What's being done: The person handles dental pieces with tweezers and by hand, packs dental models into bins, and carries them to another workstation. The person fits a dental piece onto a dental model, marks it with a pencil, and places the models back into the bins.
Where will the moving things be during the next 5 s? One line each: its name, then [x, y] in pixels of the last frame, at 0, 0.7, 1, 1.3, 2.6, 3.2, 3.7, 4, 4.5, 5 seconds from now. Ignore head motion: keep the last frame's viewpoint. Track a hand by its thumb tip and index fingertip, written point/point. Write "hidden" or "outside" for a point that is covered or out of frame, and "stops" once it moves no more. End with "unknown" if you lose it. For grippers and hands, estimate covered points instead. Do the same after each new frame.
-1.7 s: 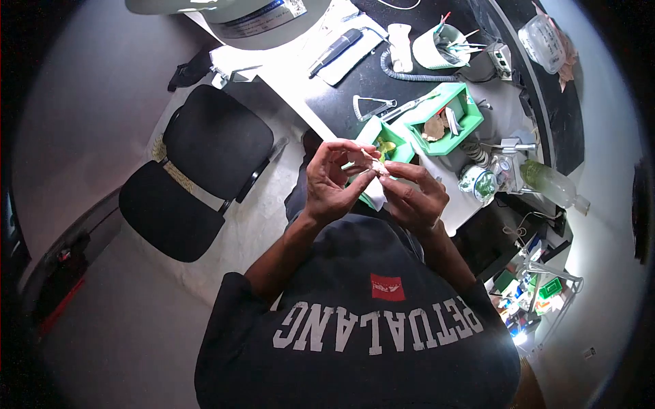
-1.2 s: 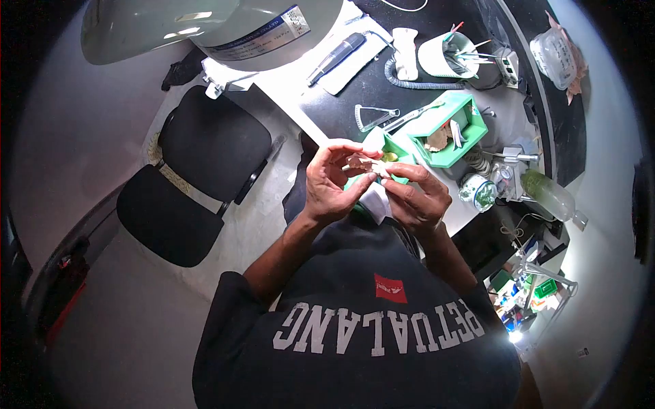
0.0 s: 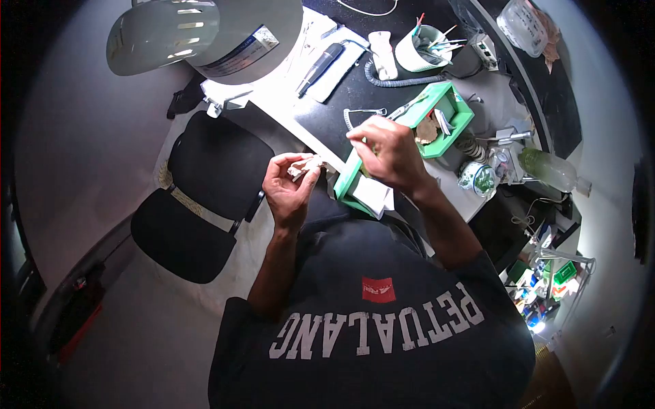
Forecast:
pale plaster dental model: [306, 166] [288, 165] [285, 163] [288, 163] [309, 148] [313, 144] [311, 148] stops
silver-blue mechanical pencil: hidden hidden hidden hidden [364, 154] [364, 151] [363, 155] [364, 158] [366, 159] [373, 143]
left hand: [317, 169]/[301, 156] [299, 171]/[274, 151] [299, 168]/[274, 149] [300, 168]/[277, 148] [320, 154]/[298, 131] [323, 151]/[303, 128] [320, 154]/[302, 131] stops
right hand: [358, 137]/[354, 134] [283, 58]/[285, 51] [292, 55]/[294, 49] [295, 53]/[297, 47] [336, 151]/[339, 144] [335, 147]/[340, 140] [334, 151]/[337, 146] [336, 153]/[339, 148] [337, 154]/[341, 149] [347, 138]/[348, 130]

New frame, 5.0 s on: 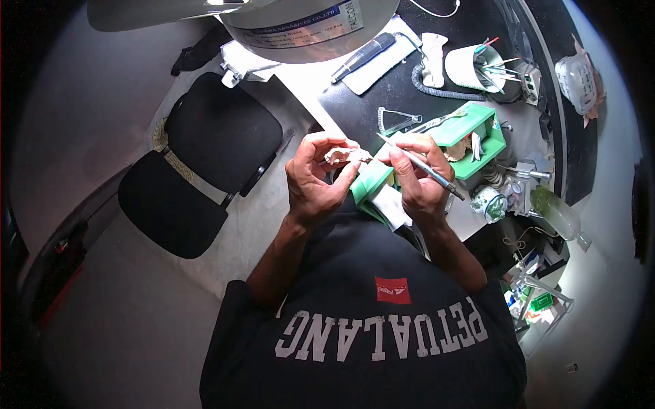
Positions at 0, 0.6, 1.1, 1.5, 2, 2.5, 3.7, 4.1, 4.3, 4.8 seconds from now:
silver-blue mechanical pencil: [422, 167] [410, 169] [414, 161] [413, 158] [412, 171] [409, 176] [402, 190] [404, 190] [407, 188] [395, 191]
left hand: [357, 165]/[343, 138] [363, 164]/[361, 148] [366, 169]/[363, 150] [367, 168]/[361, 149] [364, 166]/[353, 140] [361, 168]/[338, 130] [361, 163]/[337, 133] stops
right hand: [395, 153]/[397, 144] [374, 160]/[378, 145] [379, 155]/[384, 143] [378, 154]/[383, 142] [375, 164]/[381, 149] [374, 169]/[381, 154] [381, 178]/[381, 172] [384, 176]/[385, 170] [384, 175]/[385, 169] [375, 177]/[376, 172]

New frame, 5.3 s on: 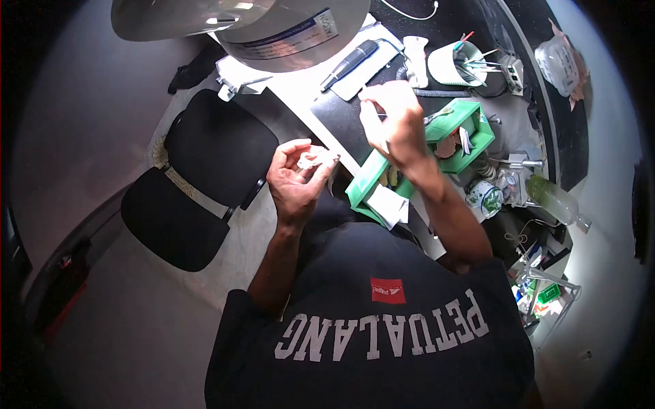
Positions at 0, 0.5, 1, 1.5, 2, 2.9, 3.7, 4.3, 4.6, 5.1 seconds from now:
pale plaster dental model: [316, 158] [304, 172] [411, 174] [456, 192] [462, 177] [447, 163] hidden hidden [406, 196] [400, 183]
green plastic bin with paper slip and yellow impressions: [385, 186] [385, 186] [385, 186] [385, 186] [385, 186] [386, 178] [385, 175] [388, 177] [385, 179] [384, 169]
left hand: [331, 165]/[311, 143] [316, 175]/[301, 159] [413, 177]/[407, 159] [454, 194]/[450, 174] [428, 176]/[425, 150] [366, 199]/[365, 188] [365, 211]/[349, 193] [368, 214]/[360, 209] [386, 231]/[375, 230] [395, 223]/[382, 220]
right hand: [368, 102]/[367, 96] [337, 54]/[340, 42] [480, 156]/[477, 147] [457, 199]/[460, 186] [455, 185]/[463, 179] [441, 166]/[445, 164] [453, 180]/[453, 177] [407, 188]/[416, 191] [411, 191]/[418, 188] [424, 167]/[424, 168]

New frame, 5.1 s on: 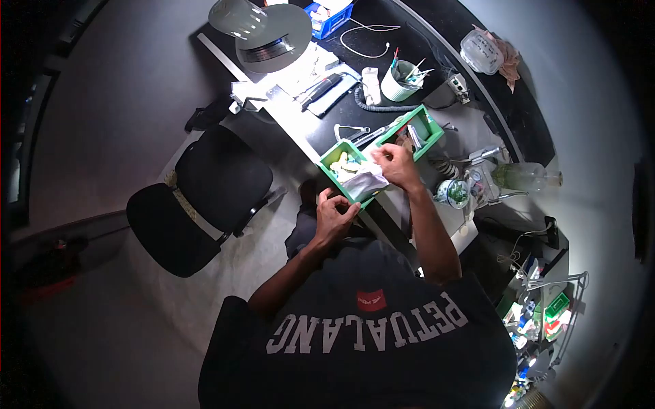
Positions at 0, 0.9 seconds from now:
right hand: [376, 152]/[379, 157] [385, 183]/[397, 175]

